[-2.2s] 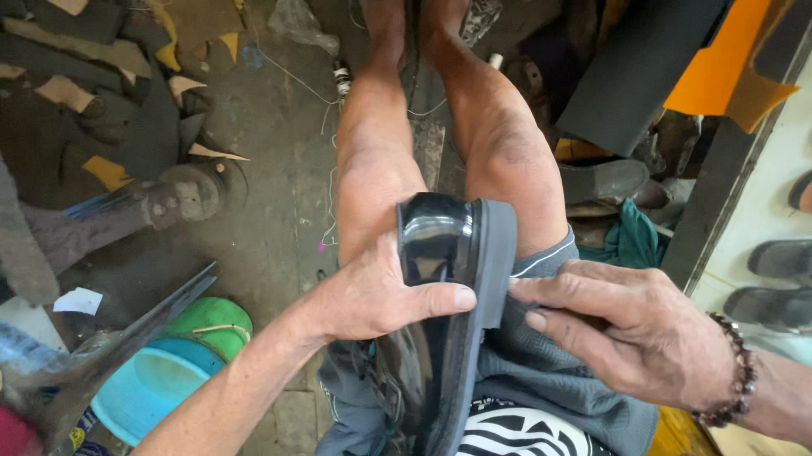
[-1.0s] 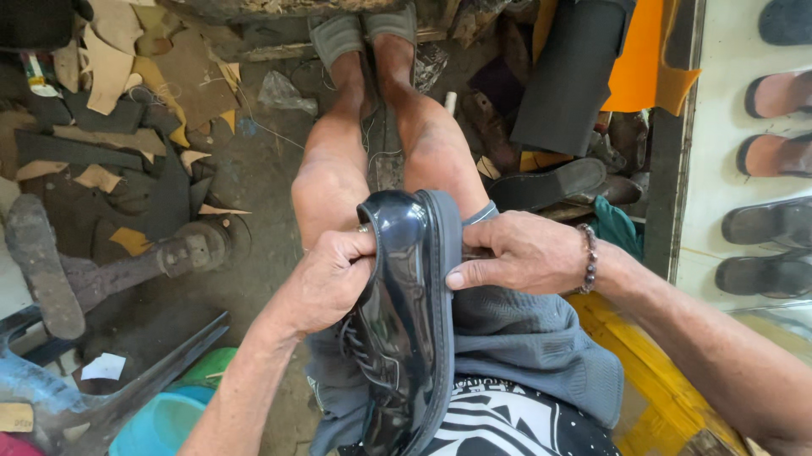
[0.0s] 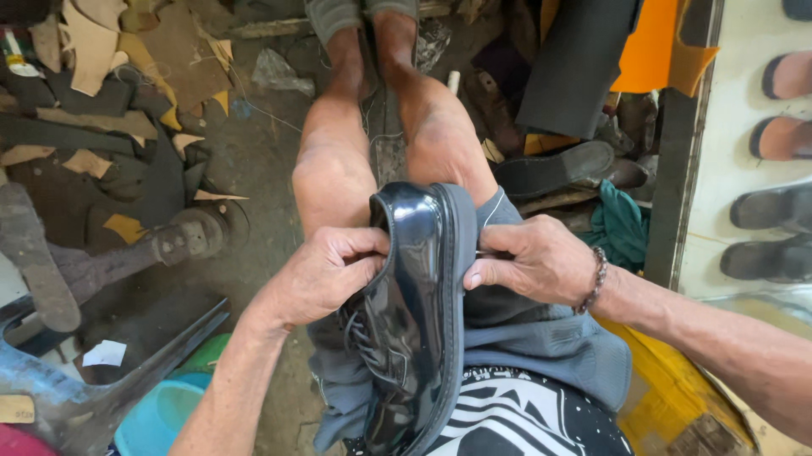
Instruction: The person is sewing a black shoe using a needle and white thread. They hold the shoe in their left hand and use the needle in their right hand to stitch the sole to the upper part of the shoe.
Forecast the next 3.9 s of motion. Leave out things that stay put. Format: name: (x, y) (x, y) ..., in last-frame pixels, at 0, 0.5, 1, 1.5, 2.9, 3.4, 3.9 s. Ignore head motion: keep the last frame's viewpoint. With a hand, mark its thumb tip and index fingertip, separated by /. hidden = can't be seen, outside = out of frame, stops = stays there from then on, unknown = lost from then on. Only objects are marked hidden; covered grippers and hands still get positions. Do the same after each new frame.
glossy black shoe: (416, 314) (415, 309) (413, 311) (411, 310) (417, 296) (396, 301) (403, 298)
wooden-handled sewing needle (awl): (488, 255) (556, 241) (549, 250) (537, 262) (570, 243) (471, 251) (474, 247)
white thread: (492, 213) (497, 242) (487, 227) (483, 258) (495, 239) (275, 264) (292, 269)
left hand: (384, 262)/(403, 261) (401, 262)/(400, 208) (380, 257)/(388, 268) (375, 252)/(390, 253) (305, 183)/(318, 216) (152, 230)/(156, 261) (207, 243)/(213, 264)
right hand: (465, 272)/(493, 264) (531, 244)/(567, 253) (562, 287)/(571, 282) (496, 275)/(499, 258) (565, 254)/(580, 228) (426, 275)/(477, 264) (439, 276)/(474, 261)

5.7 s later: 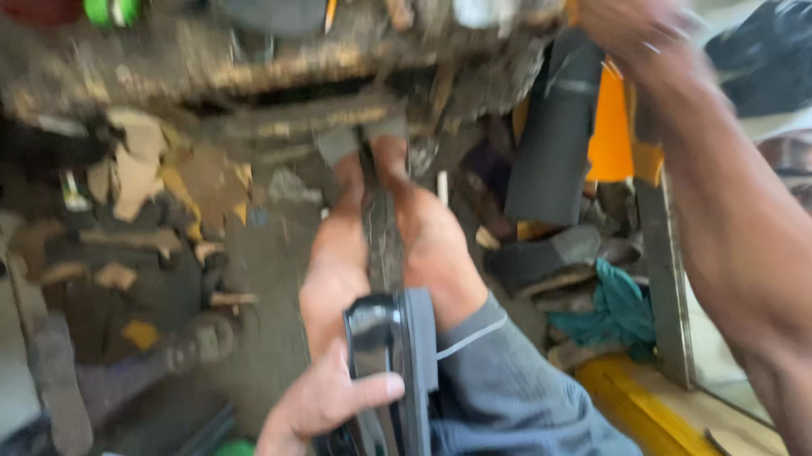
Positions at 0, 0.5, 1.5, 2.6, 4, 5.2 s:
glossy black shoe: (387, 380) (386, 416) (385, 413) (385, 403) (379, 390) (377, 386)
wooden-handled sewing needle (awl): hidden (506, 400) (498, 380) (488, 380) (484, 376) (467, 358)
left hand: (399, 386)/(403, 335) (388, 389)/(398, 351) (391, 389)/(397, 367) (388, 384)/(403, 350) (386, 378)/(408, 340) (384, 373)/(405, 333)

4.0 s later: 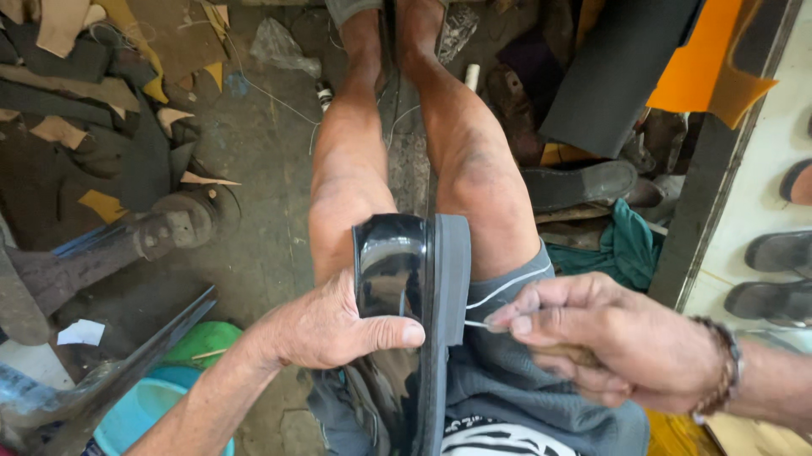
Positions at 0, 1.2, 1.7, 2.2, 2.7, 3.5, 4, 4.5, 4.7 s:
glossy black shoe: (406, 342) (406, 339) (419, 355) (424, 370) (423, 383) (424, 381) (431, 377) (441, 375) (440, 372)
wooden-handled sewing needle (awl): (527, 336) (521, 320) (522, 313) (532, 336) (533, 324) hidden hidden hidden hidden
white thread: (507, 285) (507, 285) (507, 285) (520, 279) (350, 314) (525, 266) (524, 268) (529, 262) (530, 266)
left hand: (419, 332)/(444, 284) (419, 329)/(443, 276) (404, 331)/(402, 324) (382, 328)/(377, 337) (307, 340)/(317, 348) (416, 327)/(443, 329) (408, 341)/(431, 344) (419, 334)/(435, 342) (429, 333)/(447, 322)
right hand: (514, 330)/(495, 337) (499, 335)/(467, 322) (515, 328)/(489, 304) (531, 360)/(511, 324) (521, 341)/(495, 313) (474, 341)/(508, 348) (483, 331)/(518, 336) (500, 324)/(531, 326) (500, 322)/(533, 324)

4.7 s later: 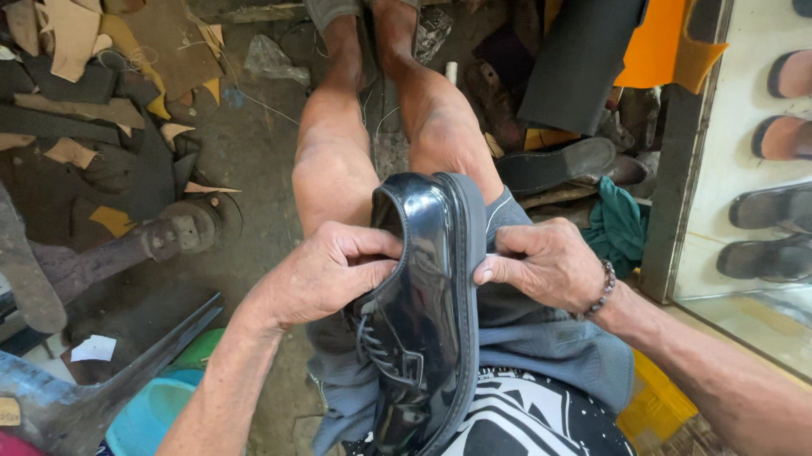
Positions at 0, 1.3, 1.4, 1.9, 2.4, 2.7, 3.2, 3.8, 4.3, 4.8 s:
glossy black shoe: (422, 312) (415, 309) (414, 310) (409, 309) (412, 306) (406, 302) (394, 302) (405, 306) (395, 292) (394, 289)
wooden-handled sewing needle (awl): hidden (518, 265) (519, 262) (513, 257) (645, 251) (514, 272) (480, 267) (572, 280) (527, 304) (516, 299)
white thread: (499, 212) (490, 228) (490, 236) (485, 238) (506, 250) (494, 242) (296, 265) (495, 261) (488, 248) (488, 248)
left hand: (406, 268)/(422, 259) (377, 256)/(393, 255) (376, 256)/(391, 252) (336, 262)/(337, 261) (303, 206)/(308, 233) (313, 200)/(308, 240) (202, 212)/(204, 240) (227, 227)/(228, 228) (394, 283)/(392, 267) (392, 283)/(391, 264)
right hand: (477, 266)/(509, 268) (494, 240)/(488, 228) (516, 227)/(509, 233) (522, 229)/(511, 228) (633, 270)/(627, 268) (470, 290)/(495, 217) (432, 285)/(478, 273) (558, 215)/(565, 203) (540, 324)/(522, 297) (528, 314)/(510, 293)

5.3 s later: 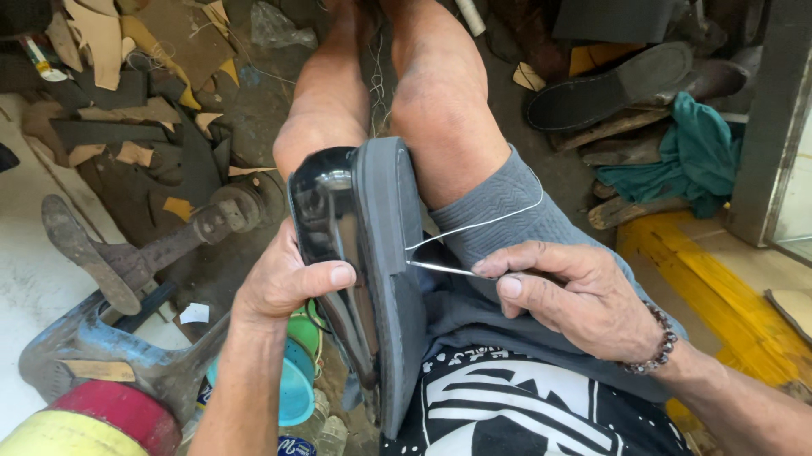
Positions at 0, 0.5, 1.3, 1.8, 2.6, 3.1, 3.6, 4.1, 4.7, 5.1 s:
glossy black shoe: (359, 279) (360, 274) (362, 286) (360, 284) (352, 271) (359, 265) (351, 257) (355, 250) stops
wooden-handled sewing needle (awl): (488, 276) (482, 276) (489, 260) (482, 257) (468, 251) (469, 249) (487, 253) (507, 260) (475, 247) (474, 252)
left hand: (348, 271)/(357, 222) (336, 269)/(348, 205) (369, 281)/(381, 247) (367, 275)/(383, 240) (362, 265)/(388, 222) (366, 261)/(383, 208) (358, 254)/(381, 206) (360, 250)/(381, 194) stops
right hand: (505, 283)/(481, 270) (499, 285)/(475, 270) (510, 277)/(475, 254) (503, 266)/(466, 253) (489, 268)/(454, 250) (488, 260)/(462, 251) (494, 250)/(476, 255) (495, 247)/(472, 261) (479, 258)/(454, 251) (470, 251)/(448, 253)

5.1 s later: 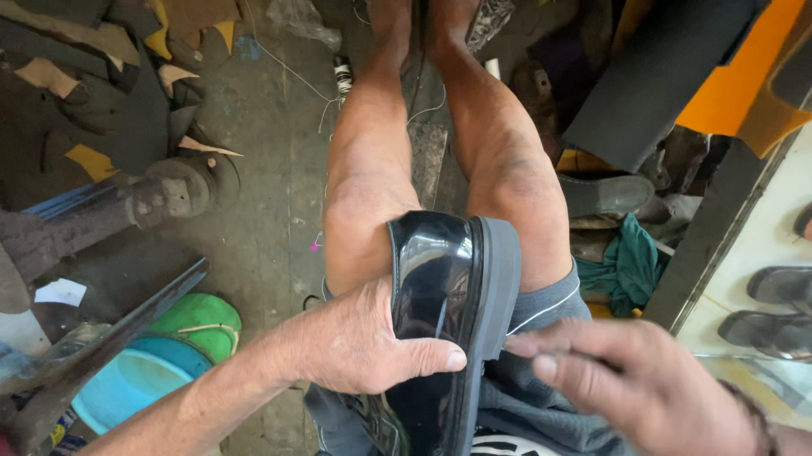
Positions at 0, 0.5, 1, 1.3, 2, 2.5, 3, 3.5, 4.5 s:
glossy black shoe: (448, 342) (449, 360) (454, 377) (451, 364) (467, 403) (450, 403) (457, 389) (450, 395) (465, 391)
wooden-handled sewing needle (awl): (539, 357) (559, 338) (559, 328) (562, 328) (566, 347) (541, 339) (548, 331) (549, 341) (556, 351)
white thread: (543, 312) (394, 305) (428, 297) (420, 303) hidden hidden (556, 285) (553, 281) (557, 293)
left hand: (460, 351)/(478, 282) (356, 310)/(349, 289) (414, 330)/(420, 316) (400, 343)/(406, 335) (455, 340)/(485, 346) (443, 360)/(473, 367) (444, 355)/(468, 363) (417, 351)/(456, 366) (460, 359)/(485, 348)
right hand: (540, 359)/(503, 346) (562, 350)/(538, 319) (566, 338)/(546, 311) (570, 338)/(548, 310) (537, 377)/(534, 352) (510, 357)/(536, 356) (514, 346)/(541, 354) (509, 371)/(539, 372) (521, 365)/(553, 369)

